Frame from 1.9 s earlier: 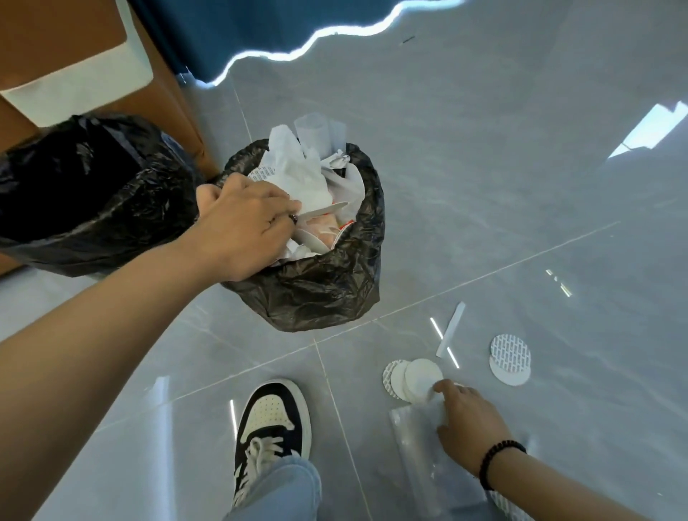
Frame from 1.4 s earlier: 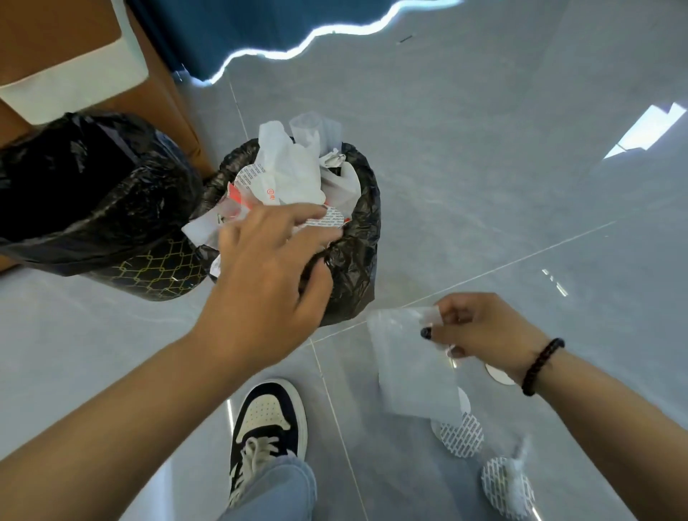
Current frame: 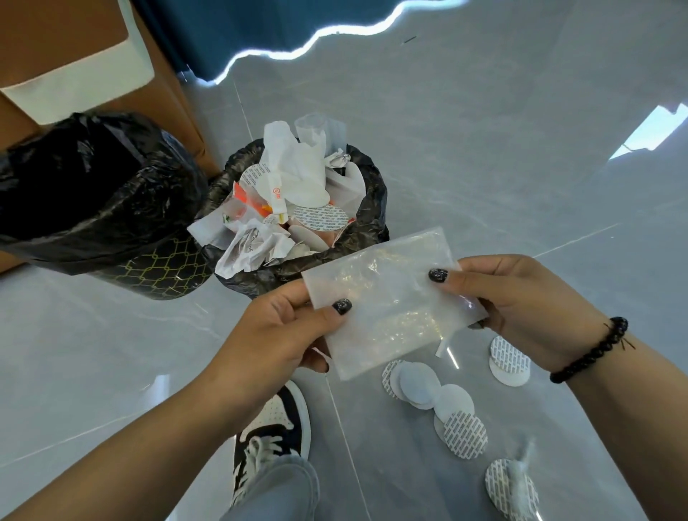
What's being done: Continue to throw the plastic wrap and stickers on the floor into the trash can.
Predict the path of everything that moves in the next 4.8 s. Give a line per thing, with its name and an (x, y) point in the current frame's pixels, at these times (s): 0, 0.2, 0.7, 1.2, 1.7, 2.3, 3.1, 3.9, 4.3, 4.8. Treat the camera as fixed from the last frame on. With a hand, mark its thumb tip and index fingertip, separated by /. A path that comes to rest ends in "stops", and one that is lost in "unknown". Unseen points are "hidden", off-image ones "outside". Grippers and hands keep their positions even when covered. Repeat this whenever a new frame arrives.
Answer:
translucent plastic wrap sheet: (391, 303) (388, 281) (370, 288) (316, 272) (239, 200) (217, 237) (233, 225) (232, 230) stops
small stack of round white stickers: (419, 384) (419, 384) (419, 384) (419, 384) (419, 384) (419, 384) (419, 384) (419, 384) (408, 380) (404, 389)
left hand: (345, 314)/(359, 288) (330, 300)/(351, 284) (315, 293)/(324, 262) (256, 284)/(254, 267) (208, 272)/(201, 240) (247, 311)/(260, 259) (252, 321)/(260, 272) (327, 363)/(345, 345) (345, 384)/(364, 373) (337, 393)/(356, 386)
right hand: (436, 284)/(423, 294) (444, 284)/(413, 265) (416, 279)/(395, 257) (366, 280)/(344, 261) (282, 189)/(276, 176) (240, 203)/(211, 221) (235, 232)/(212, 210) (402, 388)/(406, 347) (399, 391)/(405, 354) (394, 399)/(394, 355)

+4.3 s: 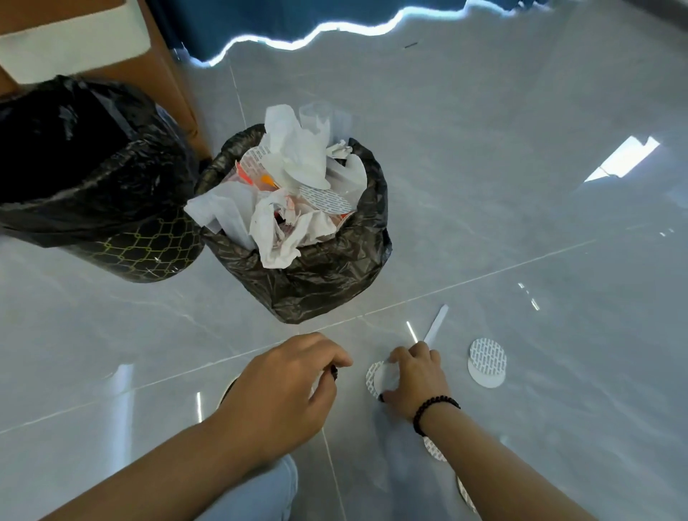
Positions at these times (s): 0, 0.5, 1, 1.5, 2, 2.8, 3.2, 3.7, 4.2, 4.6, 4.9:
small stack of round white stickers: (390, 377) (386, 385) (405, 378) (391, 353) (342, 298) (165, 111) (234, 140) (233, 148) stops
round white sticker: hidden hidden hidden hidden (386, 317) (330, 194) stops
pair of round stickers, white and printed: (374, 379) (374, 379) (374, 379) (374, 379) (374, 379) (374, 379) (374, 379) (398, 384) (392, 384) (391, 300) (352, 306)
left hand: (335, 375)/(354, 365) (326, 384)/(344, 378) (326, 382)/(344, 375) (358, 378)/(362, 322) (327, 308)/(343, 297) (158, 110)/(141, 107) (234, 144)/(224, 141) (219, 195)/(244, 178) (329, 320)/(349, 309) (342, 328)/(343, 291) (347, 323)/(348, 305)
right hand: (381, 387)/(388, 352) (376, 395)/(378, 352) (389, 382)/(396, 356) (394, 335)/(386, 327) (361, 273)/(357, 281) (335, 177)/(320, 148) (445, 274)/(433, 258) (401, 386)/(402, 356) (396, 382)/(399, 366) (408, 282)/(400, 275) (368, 282)/(353, 268)

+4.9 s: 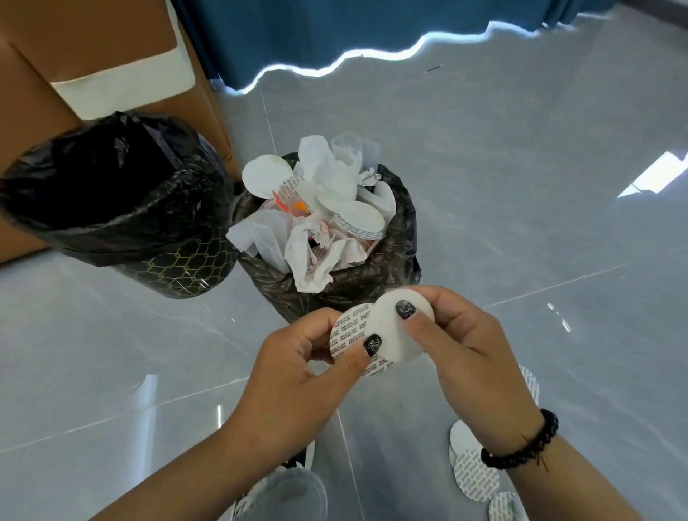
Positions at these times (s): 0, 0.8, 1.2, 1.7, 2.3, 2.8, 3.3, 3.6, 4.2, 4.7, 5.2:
pair of round stickers, white and printed: (382, 331) (332, 199) stops
pair of round stickers, white and printed: (473, 464) (473, 464) (473, 464) (492, 454) (479, 387) (440, 415) (454, 420) (449, 418) (418, 399) (414, 403) (430, 408)
round white sticker: hidden hidden hidden hidden (486, 423) (486, 423) (477, 415) (477, 416) (415, 386) (407, 396) (415, 400)
round printed sticker: (529, 384) (529, 384) (529, 384) (529, 384) (529, 384) (529, 384) (529, 384) (529, 384) (529, 384) (529, 384) (503, 396)
left hand: (378, 349)/(379, 331) (270, 193)/(298, 189) (413, 352)/(426, 323) (442, 422)/(454, 382) (414, 407)/(404, 355) (393, 401)/(403, 401) (398, 403)/(406, 400) (393, 402)/(403, 399) (376, 383)/(381, 385) (383, 386)/(384, 384) (391, 389)/(392, 387)
right hand: (399, 308)/(385, 295) (460, 328)/(450, 318) (485, 418)/(507, 395) (462, 450)/(474, 418) (445, 367)/(455, 349) (473, 347)/(474, 342) (476, 426)/(483, 396) (473, 427)/(488, 398) (411, 393)/(411, 365) (521, 370)/(538, 359) (500, 403)/(507, 386)

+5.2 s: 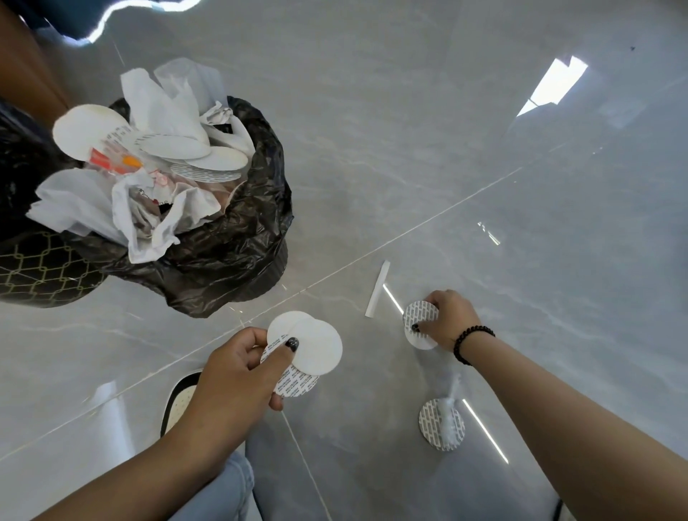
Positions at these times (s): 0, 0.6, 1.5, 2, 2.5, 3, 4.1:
pair of round stickers, white and printed: (291, 354) (291, 356) (294, 354) (282, 355) (274, 357) (269, 311) (104, 134)
round white sticker: (315, 347) (315, 348) (320, 346) (308, 346) (297, 348) (295, 302) (120, 120)
round printed sticker: (420, 318) (415, 323) (391, 354) (378, 326) (387, 305) (403, 300) (388, 309)
round white sticker: (420, 338) (420, 338) (376, 348) (354, 330) (356, 304) (361, 290) hidden
left hand: (290, 342)/(291, 341) (290, 343)/(290, 341) (293, 343)/(295, 342) (279, 343)/(282, 340) (268, 346)/(270, 343) (258, 300)/(254, 301) (23, 128)/(32, 117)
right hand: (419, 325)/(425, 308) (409, 330)/(419, 319) (385, 364)/(386, 322) (371, 340)/(382, 306) (380, 310)/(389, 295) (398, 315)/(402, 290) (386, 310)/(385, 298)

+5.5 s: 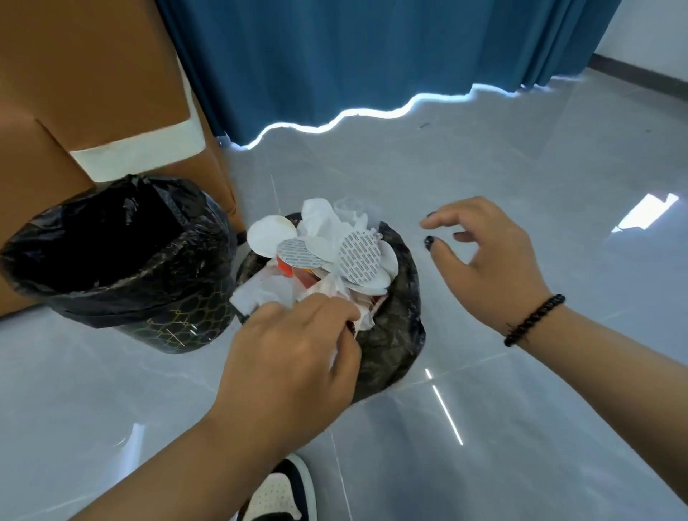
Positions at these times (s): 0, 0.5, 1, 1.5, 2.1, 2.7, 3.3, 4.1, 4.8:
twisted scrap of plastic wrap: outside outside outside outside (489, 452) (372, 217) (279, 225) hidden hidden
round printed sticker: outside outside outside outside (397, 377) (259, 260) hidden hidden hidden
crumpled white paper with red print: (337, 294) (331, 334) stops
left hand: (345, 327)/(356, 320) (463, 459)/(466, 454) (487, 505)/(483, 501) (472, 502)/(476, 502) (389, 382)/(389, 390) (240, 256)/(256, 240) (259, 267)/(259, 282) (268, 313)/(248, 296) (278, 320)/(261, 309)
right hand: (433, 239)/(423, 223) outside/(516, 517) outside outside (418, 389)/(430, 390) (355, 219)/(364, 214) (312, 203)/(285, 213) (520, 354)/(521, 323) outside

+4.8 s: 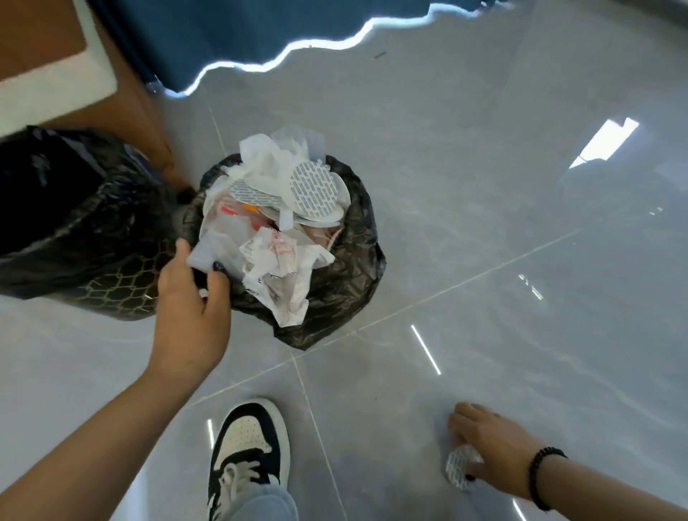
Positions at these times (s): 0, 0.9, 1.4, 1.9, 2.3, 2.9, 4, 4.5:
round printed sticker: (463, 466) (266, 197) (279, 233) (256, 223) (256, 223) (256, 223) hidden hidden
crumpled white paper with red print: (282, 271) (282, 271) (307, 278) (279, 284) (269, 268) (273, 261) (263, 304) hidden
left hand: (213, 266)/(199, 259) (291, 319)/(234, 259) (315, 299)/(283, 266) (266, 284)/(243, 290) (270, 272)/(255, 266) (256, 285)/(265, 245) (209, 301)/(281, 237) unknown
right hand: (454, 460)/(448, 442) (296, 184)/(288, 175) (297, 211)/(282, 216) (315, 290)/(321, 248) (299, 261)/(298, 237) (313, 262)/(291, 255) outside/(661, 328) unknown

